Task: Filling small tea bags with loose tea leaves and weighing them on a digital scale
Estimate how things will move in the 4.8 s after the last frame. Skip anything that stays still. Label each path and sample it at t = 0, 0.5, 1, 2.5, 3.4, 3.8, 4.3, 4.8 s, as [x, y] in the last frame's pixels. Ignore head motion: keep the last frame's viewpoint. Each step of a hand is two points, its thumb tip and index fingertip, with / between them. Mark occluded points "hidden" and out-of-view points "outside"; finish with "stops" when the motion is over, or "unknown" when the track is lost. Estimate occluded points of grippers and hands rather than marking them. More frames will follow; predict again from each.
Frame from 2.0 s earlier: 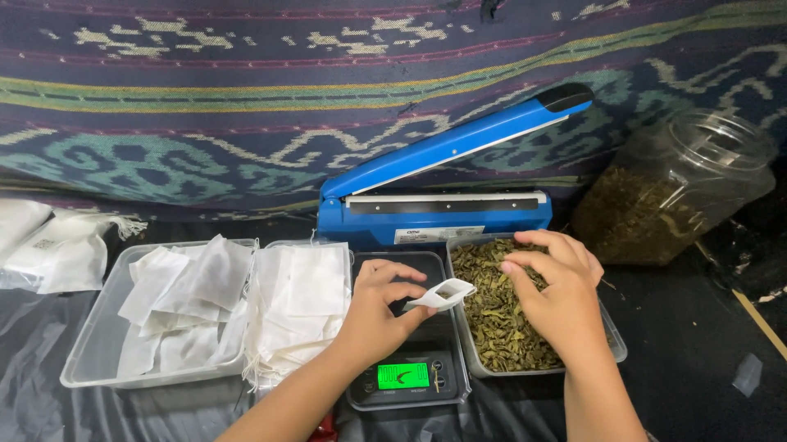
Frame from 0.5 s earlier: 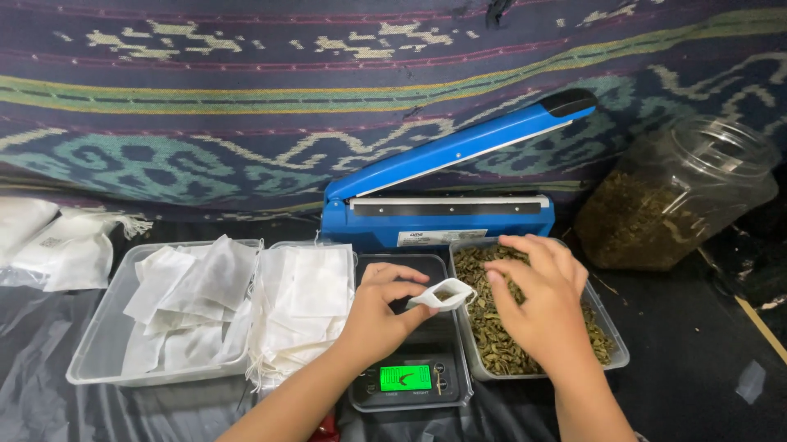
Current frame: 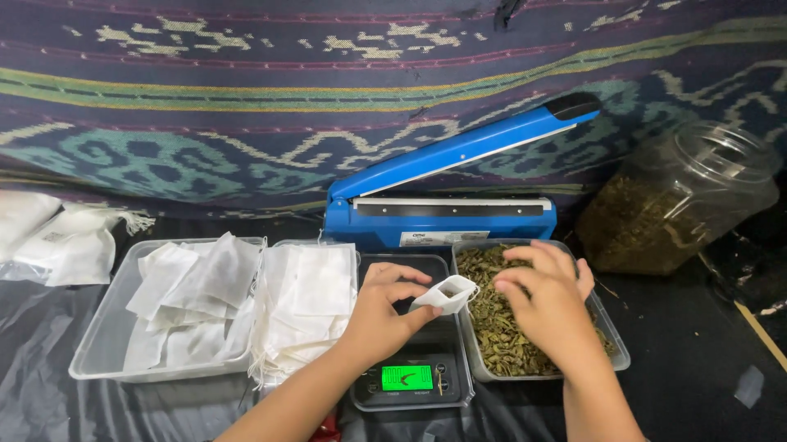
right hand: [502, 282]/[495, 288] [469, 297]/[448, 289] [473, 293]/[460, 289] [473, 304]/[470, 303] [469, 310]/[458, 293] [481, 316]/[478, 314] [499, 279]/[497, 276] [462, 307]/[469, 301]

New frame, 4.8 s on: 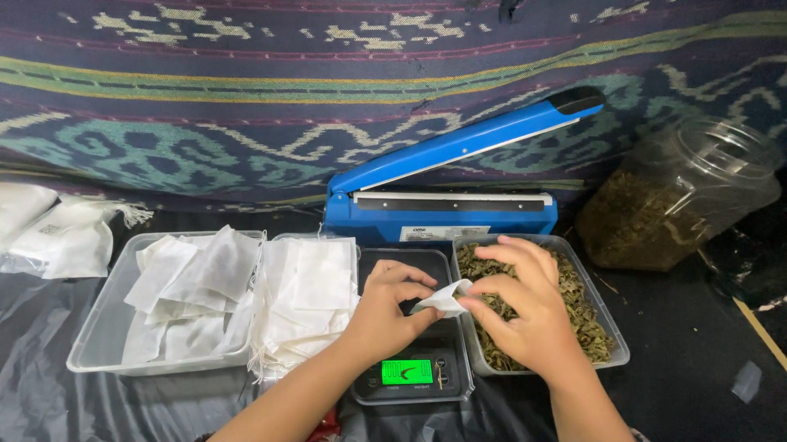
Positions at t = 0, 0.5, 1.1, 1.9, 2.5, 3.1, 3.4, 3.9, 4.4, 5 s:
white drawstring tea bag: [445, 300] [447, 301] [433, 305] [418, 304] [418, 304] [425, 304] [443, 303] [439, 309] [424, 284] [202, 243]
left hand: [442, 312]/[441, 303] [447, 318]/[450, 293] [441, 298]/[430, 294] [422, 284]/[422, 266] [420, 285]/[427, 277] [420, 294]/[422, 273] [435, 295]/[434, 273] [438, 290]/[443, 292] [427, 275]/[426, 277] [199, 218]/[180, 204]
right hand: [464, 302]/[470, 296] [461, 308]/[450, 300] [464, 304]/[456, 286] [489, 270]/[485, 268] [485, 275]/[476, 275] [476, 282]/[466, 275] [464, 295]/[461, 294] [473, 292]/[463, 293] [490, 283]/[483, 285] [483, 280]/[479, 274]

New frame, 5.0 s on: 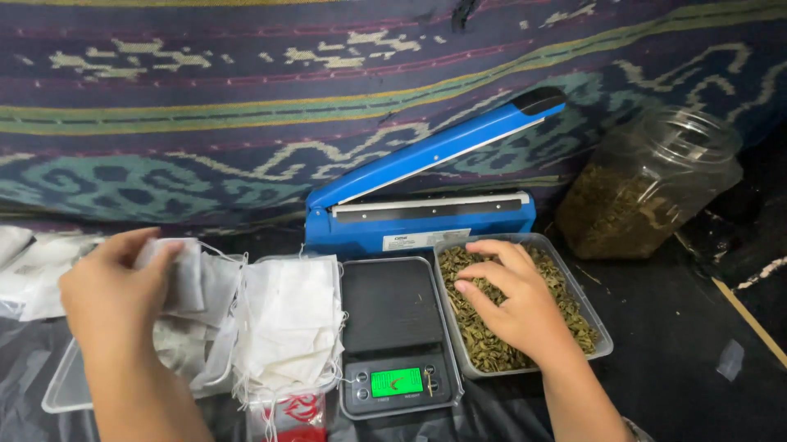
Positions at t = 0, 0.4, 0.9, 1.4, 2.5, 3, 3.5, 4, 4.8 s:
white drawstring tea bag: [176, 274] [187, 275] [156, 287] stops
white drawstring tea bag: hidden hidden hidden hidden [434, 343] [424, 357] [442, 331] [427, 312] [417, 314]
left hand: [174, 248]/[154, 235] [186, 274]/[184, 269] [260, 258]/[257, 251] [301, 291]/[297, 260] [414, 330]/[415, 296] [424, 337]/[438, 328] [420, 320]/[414, 318] [414, 308]/[417, 306] [414, 309]/[410, 310]
right hand: [462, 286]/[458, 281] [474, 281]/[474, 272] [471, 283]/[470, 281] [470, 288]/[467, 284] [439, 312]/[440, 315] [425, 321]/[423, 325] [448, 303]/[422, 310] [437, 303]/[426, 305] [442, 295]/[432, 295]

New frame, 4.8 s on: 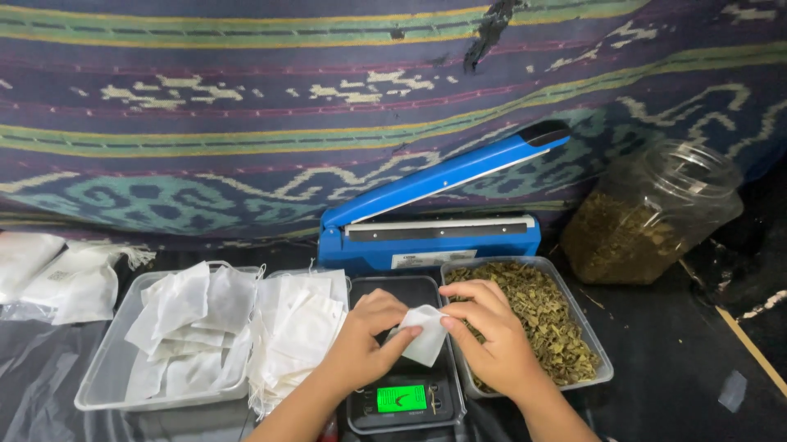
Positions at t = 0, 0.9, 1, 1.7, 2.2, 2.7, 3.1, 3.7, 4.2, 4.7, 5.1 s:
white drawstring tea bag: [423, 334] [421, 327] [424, 328] [424, 325] [415, 314] [412, 312] [413, 306] [413, 307] [416, 313] [418, 323] [410, 320]
left hand: [421, 330]/[416, 330] [416, 330]/[428, 323] [415, 331]/[425, 326] [423, 348]/[423, 321] [404, 315]/[408, 309] [405, 316]/[401, 310] [399, 310]/[402, 307] [399, 311]/[402, 305] [407, 319]/[405, 314] [415, 326]/[411, 320] [408, 321]/[409, 316]
right hand: [447, 318]/[438, 316] [431, 337]/[429, 330] [430, 339]/[427, 329] [434, 331]/[433, 329] [431, 336]/[425, 317] [482, 311]/[481, 298] [477, 320]/[476, 314] [480, 312]/[479, 323] [466, 304]/[466, 306] [430, 308]/[426, 314] [419, 318]/[418, 315]

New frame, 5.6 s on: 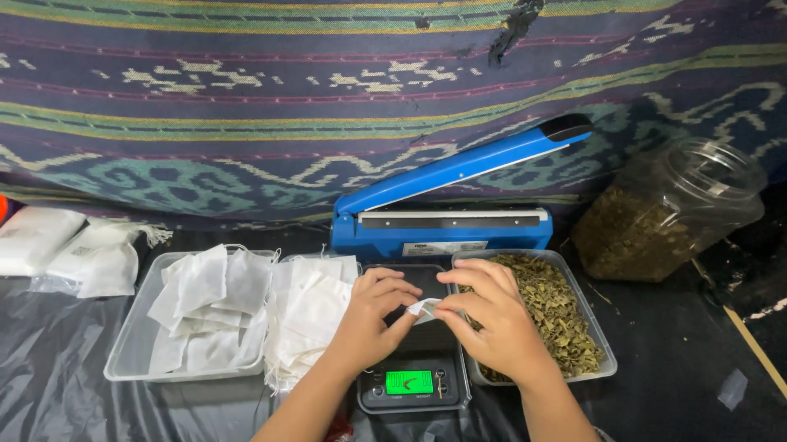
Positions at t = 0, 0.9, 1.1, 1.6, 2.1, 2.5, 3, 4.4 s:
right hand: [437, 312]/[438, 310] [488, 309]/[494, 316] [492, 301]/[489, 307] [487, 294]/[484, 296] [446, 295]/[447, 295] [438, 303]/[441, 303] [447, 300]/[438, 298] [454, 311]/[452, 298]

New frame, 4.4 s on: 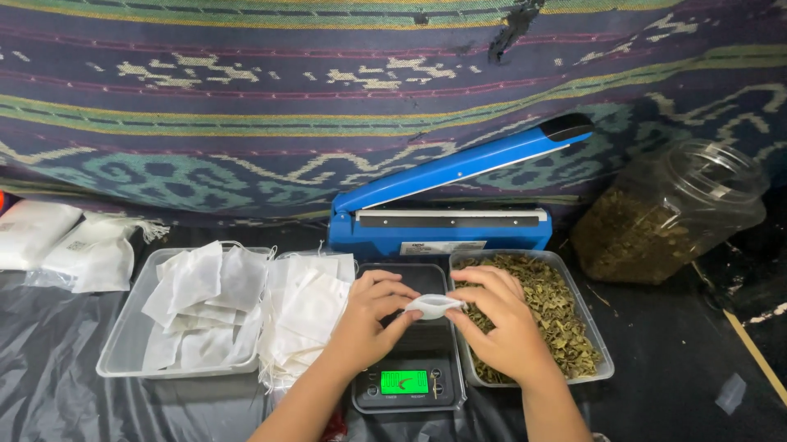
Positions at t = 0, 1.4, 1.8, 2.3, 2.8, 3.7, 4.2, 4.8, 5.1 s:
white drawstring tea bag: [432, 307] [428, 315] [425, 318] [421, 320] [422, 323] [433, 313] [430, 311] [430, 315] [433, 309]
left hand: [420, 315]/[424, 305] [416, 314]/[418, 312] [422, 317]/[419, 315] [421, 318]/[419, 316] [421, 319]/[421, 317] [419, 312]/[426, 306] [419, 311]/[420, 310] [426, 325]/[416, 321] [426, 322]/[422, 312]
right hand: [450, 311]/[447, 299] [501, 285]/[492, 279] [447, 301]/[440, 295] [439, 312]/[434, 305] [441, 321]/[436, 318] [450, 314]/[445, 310] [464, 308]/[461, 297] [480, 301]/[479, 284] [484, 307]/[481, 311]

